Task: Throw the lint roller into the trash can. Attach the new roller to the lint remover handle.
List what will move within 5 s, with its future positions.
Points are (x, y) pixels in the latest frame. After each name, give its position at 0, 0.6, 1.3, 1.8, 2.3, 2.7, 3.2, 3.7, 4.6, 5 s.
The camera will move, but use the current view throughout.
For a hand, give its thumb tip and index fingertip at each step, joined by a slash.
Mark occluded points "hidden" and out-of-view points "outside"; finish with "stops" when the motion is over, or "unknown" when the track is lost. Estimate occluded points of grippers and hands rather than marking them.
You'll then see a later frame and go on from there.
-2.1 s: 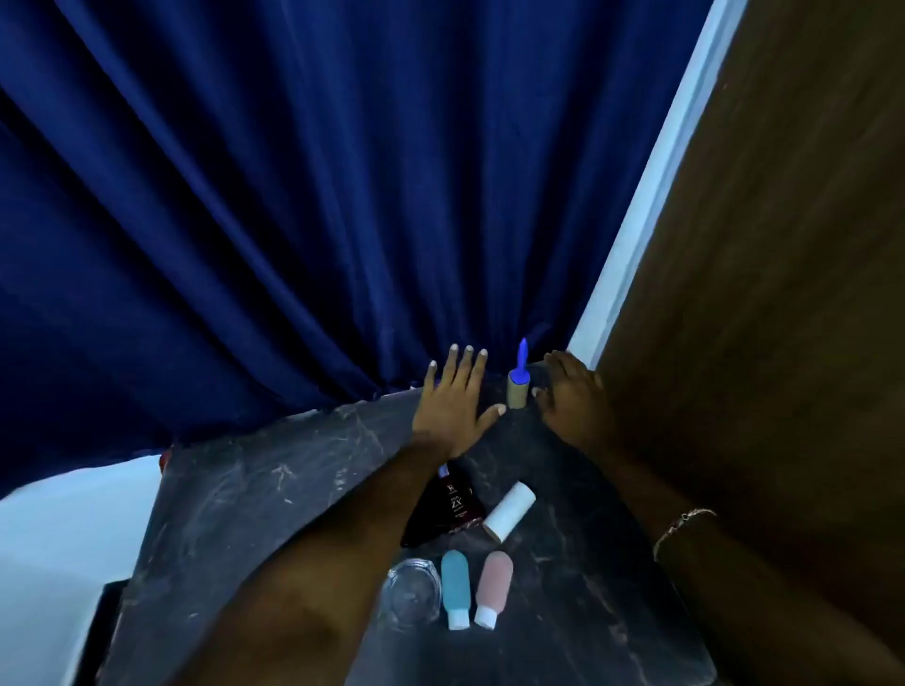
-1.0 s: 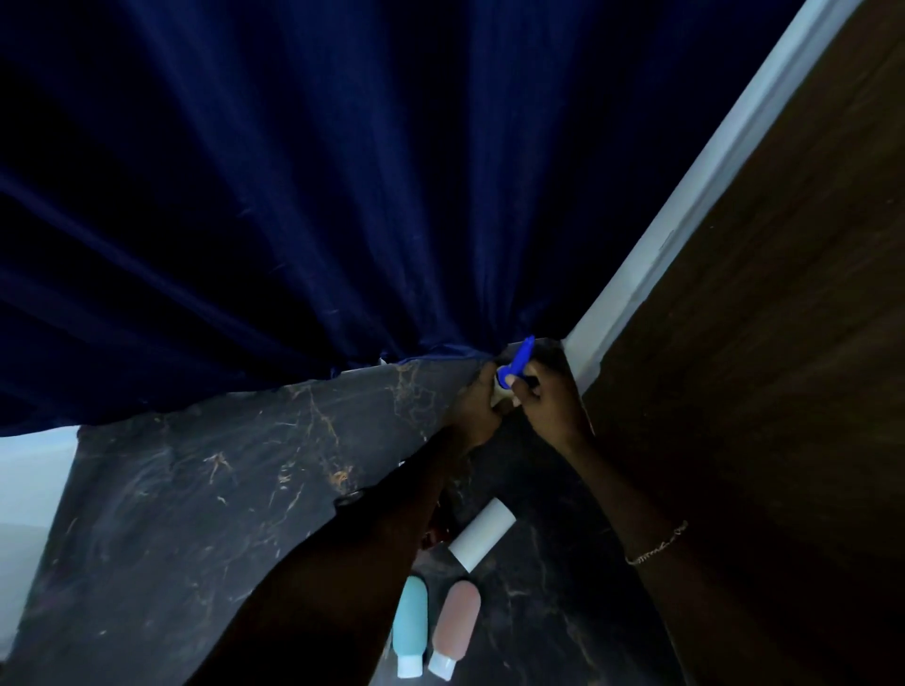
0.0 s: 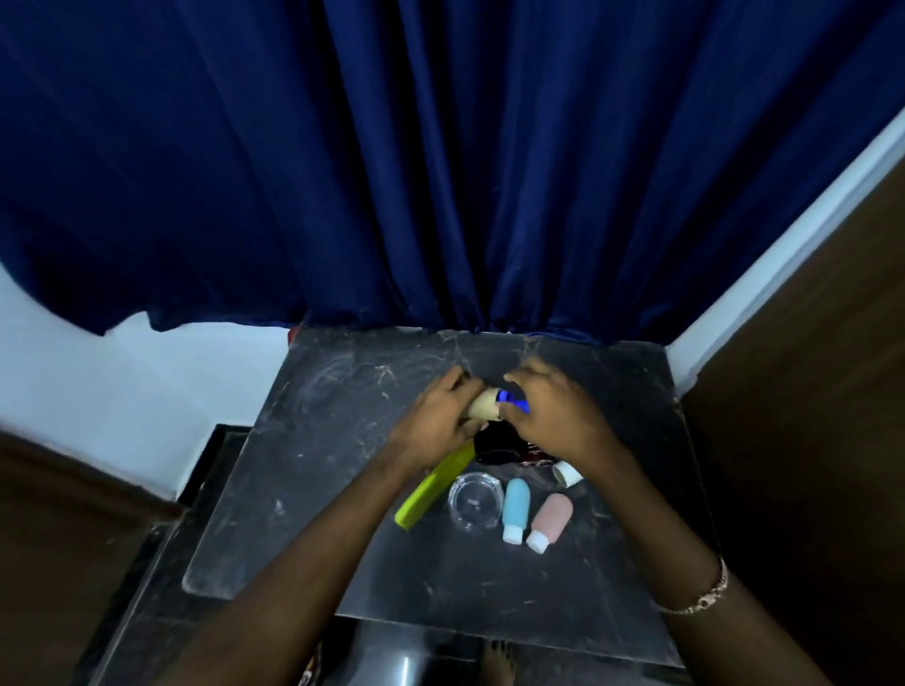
blue lint remover handle: (512, 402) (318, 465) (146, 585) (207, 619) (257, 621) (275, 624) (235, 641) (154, 645) (359, 541) (562, 504)
used brown lint roll: (484, 406) (210, 469) (70, 639) (160, 676) (230, 659) (247, 652) (230, 662) (230, 662) hidden hidden
left hand: (484, 422)/(486, 387) (219, 489)/(213, 452) (87, 647)/(75, 633) (166, 672)/(156, 672) (236, 661)/(226, 668) (251, 657)/(234, 656) (197, 676)/(181, 666) outside/(92, 681) (305, 568)/(294, 510) (499, 520)/(490, 464)
right hand: (496, 405)/(507, 380) (299, 483)/(335, 474) (139, 615)/(152, 605) (200, 642)/(220, 630) (253, 640)/(271, 618) (273, 640)/(289, 615) (231, 665)/(250, 637) (138, 677)/(165, 643) (341, 564)/(366, 539) (546, 523)/(568, 507)

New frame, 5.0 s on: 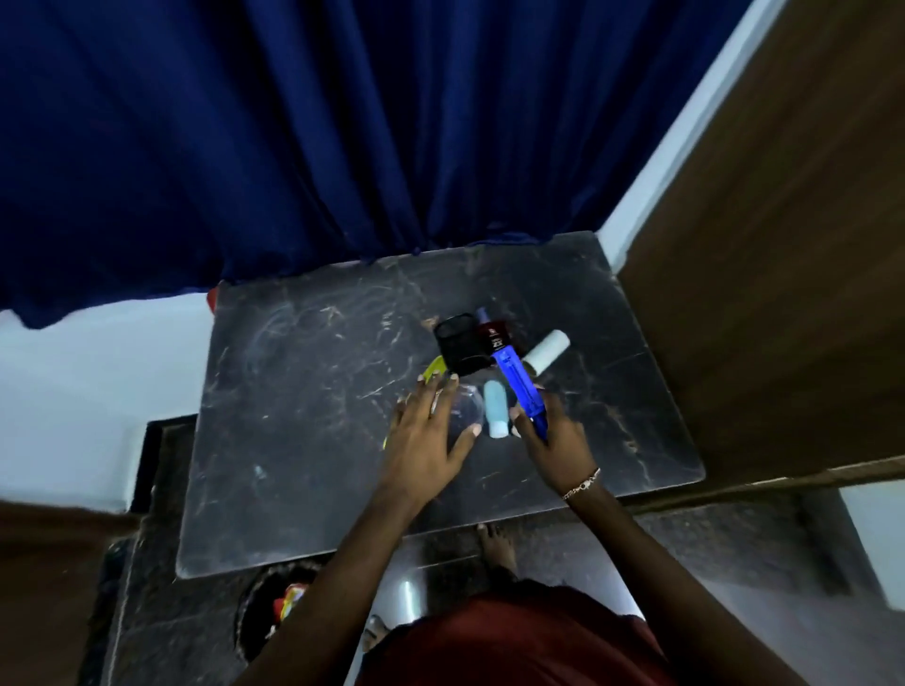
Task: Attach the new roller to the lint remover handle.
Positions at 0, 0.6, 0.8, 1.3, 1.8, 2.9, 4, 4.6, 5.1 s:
blue lint remover handle: (526, 392) (637, 361) (643, 362) (640, 358) (652, 342) (569, 346) (556, 337) (551, 338) (549, 339)
new white lint roll: (547, 351) (547, 351) (551, 345) (545, 345) (570, 314) (481, 342) (480, 331) (461, 333) (490, 338)
left hand: (474, 424)/(451, 377) (561, 362)/(543, 343) (558, 359)/(542, 338) (554, 344)/(541, 339) (578, 325)/(569, 300) (486, 363)/(490, 317) (479, 347)/(487, 297) (478, 349)/(435, 302) (506, 352)/(467, 302)
right hand: (517, 413)/(532, 394) (627, 373)/(638, 370) (636, 373)/(642, 369) (630, 371)/(641, 365) (641, 356)/(650, 351) (581, 367)/(573, 337) (571, 355)/(575, 339) (562, 351)/(578, 350) (548, 352)/(568, 352)

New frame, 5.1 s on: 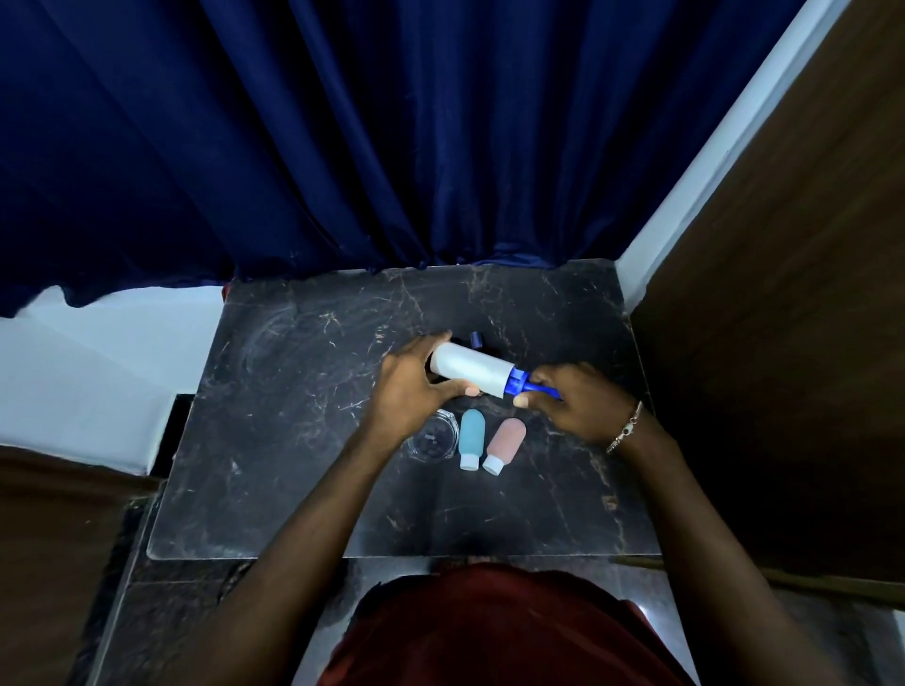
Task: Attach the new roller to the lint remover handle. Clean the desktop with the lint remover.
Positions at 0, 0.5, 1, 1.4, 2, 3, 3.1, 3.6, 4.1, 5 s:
blue lint remover handle: (522, 383) (526, 384) (527, 385) (536, 364) (613, 320) (535, 331) (546, 328) (605, 318) (533, 325) (617, 319)
new white lint roll: (471, 369) (482, 374) (486, 366) (503, 337) (608, 295) (524, 307) (536, 305) (599, 293) (525, 298) (613, 293)
left hand: (476, 390)/(447, 331) (485, 394)/(455, 336) (486, 386)/(472, 333) (492, 360)/(488, 286) (464, 338)/(443, 282) (451, 335)/(430, 286) (456, 332)/(433, 286) (450, 330)/(427, 289) (454, 330)/(432, 287) (463, 326)/(442, 282)
right hand: (516, 397)/(541, 400) (516, 395)/(534, 397) (522, 394)/(531, 390) (537, 373)/(542, 381) (611, 329)/(623, 331) (539, 339)/(551, 331) (549, 337)/(561, 330) (603, 327)/(617, 332) (536, 335)/(546, 336) (613, 331)/(627, 335)

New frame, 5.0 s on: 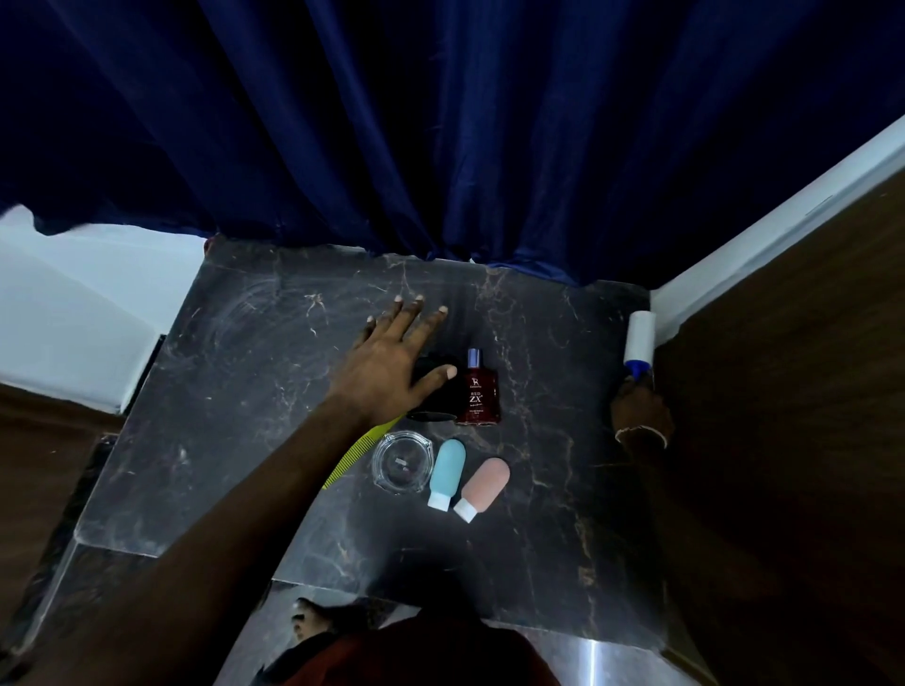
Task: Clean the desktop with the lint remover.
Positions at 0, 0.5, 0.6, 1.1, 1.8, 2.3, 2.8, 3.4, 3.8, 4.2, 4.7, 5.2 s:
blue lint remover handle: (638, 368) (544, 354) (533, 352) (600, 356) (515, 360) (574, 371) (640, 384) (562, 410) (582, 391) (591, 305) (588, 285) (583, 283)
new white lint roll: (639, 337) (543, 321) (531, 321) (605, 327) (506, 328) (571, 339) (645, 350) (550, 359) (553, 374) (563, 334) (571, 309) (567, 313)
left hand: (451, 364)/(437, 302) (462, 366)/(449, 306) (465, 368)/(452, 307) (459, 368)/(447, 310) (447, 374)/(431, 314) (438, 378)/(422, 316) (457, 388)/(443, 325) (493, 412)/(515, 341) (541, 393)/(560, 363) (564, 344)/(564, 317) (572, 315)/(569, 293) (568, 315)/(562, 296)
right hand: (630, 382)/(645, 387) (544, 367)/(557, 369) (535, 366)/(548, 366) (595, 372)/(606, 379) (518, 372)/(531, 372) unknown

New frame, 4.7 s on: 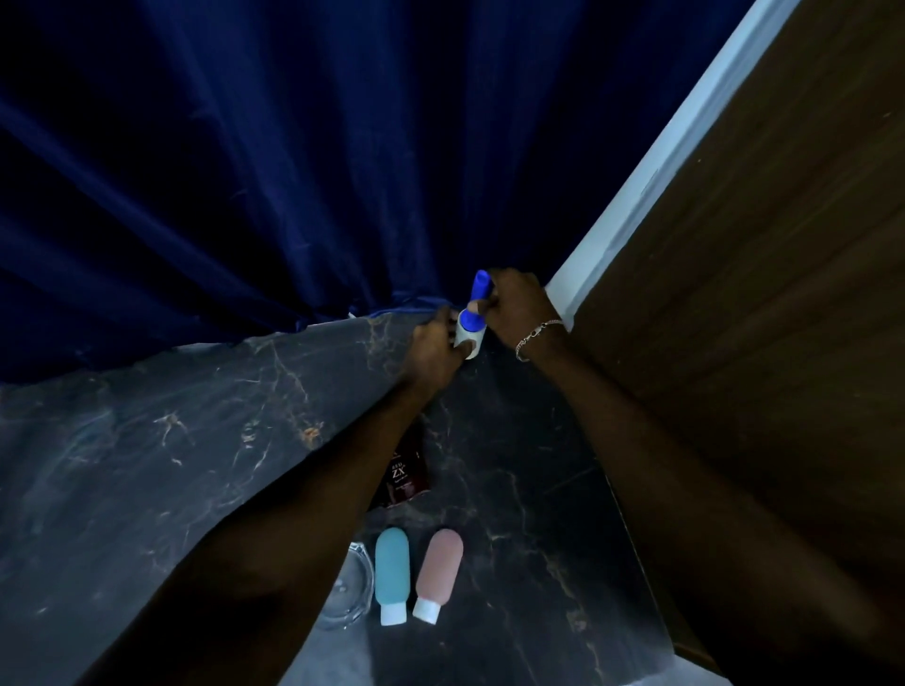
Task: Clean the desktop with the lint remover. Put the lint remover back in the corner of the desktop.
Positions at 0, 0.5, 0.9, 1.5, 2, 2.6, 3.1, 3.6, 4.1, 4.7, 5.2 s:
black mesh pen holder: (347, 505) (347, 505) (347, 505) (347, 505) (347, 505) (334, 493) (332, 487) (244, 498) (58, 518) outside outside
left hand: (470, 346)/(460, 323) (466, 346)/(454, 327) (459, 346)/(451, 326) (423, 372)/(403, 324) (323, 494)/(293, 455) (324, 501)/(305, 514) (331, 506)/(318, 517) (251, 548)/(240, 537) (75, 575)/(41, 542) outside outside
right hand: (477, 303)/(482, 303) (475, 303)/(477, 296) (473, 308)/(476, 297) (479, 339)/(520, 280) (406, 490)/(431, 431) (355, 503)/(376, 494) (351, 505)/(364, 497) (276, 529)/(289, 476) (97, 570)/(105, 505) outside/(12, 463) (14, 460)/(39, 419)

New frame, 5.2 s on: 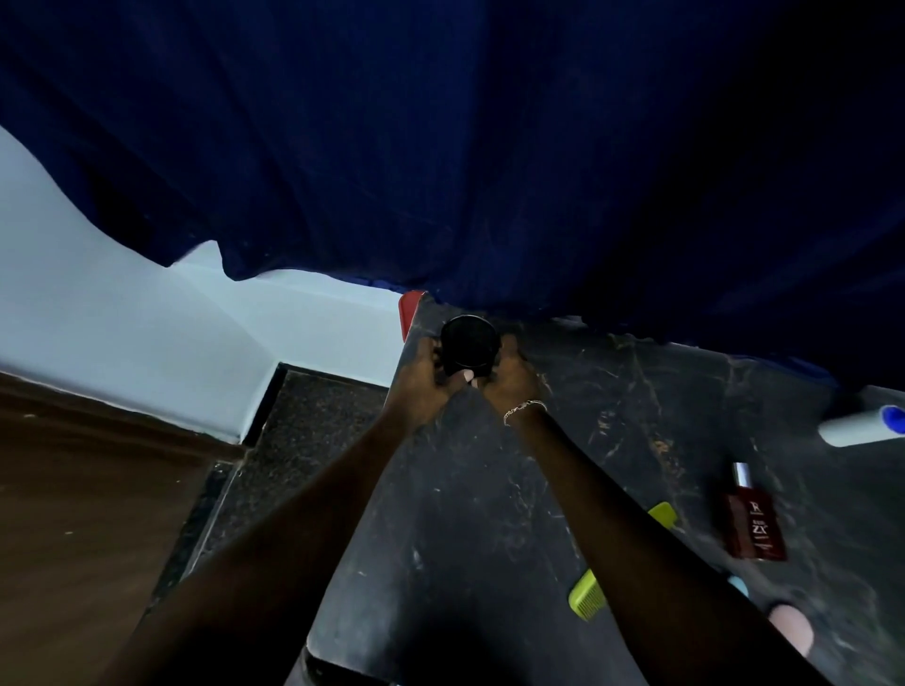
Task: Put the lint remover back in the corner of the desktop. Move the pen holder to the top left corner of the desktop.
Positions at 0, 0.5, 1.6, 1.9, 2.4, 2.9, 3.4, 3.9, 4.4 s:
clear glass ashtray: (693, 606) (693, 606) (693, 606) (693, 606) (693, 606) (693, 606) (689, 607) (659, 592) (541, 536)
left hand: (473, 372)/(449, 342) (470, 364)/(447, 335) (458, 383)/(445, 347) (452, 430)/(436, 391) (567, 521)/(549, 462) (664, 607)/(640, 561) (672, 623)/(649, 609) (634, 602)/(615, 589) (514, 542)/(503, 543)
right hand: (478, 374)/(495, 347) (465, 366)/(491, 340) (484, 387)/(507, 346) (495, 436)/(530, 398) (589, 535)/(629, 488) (714, 610)/(720, 563) (735, 605)/(711, 575) (700, 586)/(677, 551) (580, 526)/(567, 509)

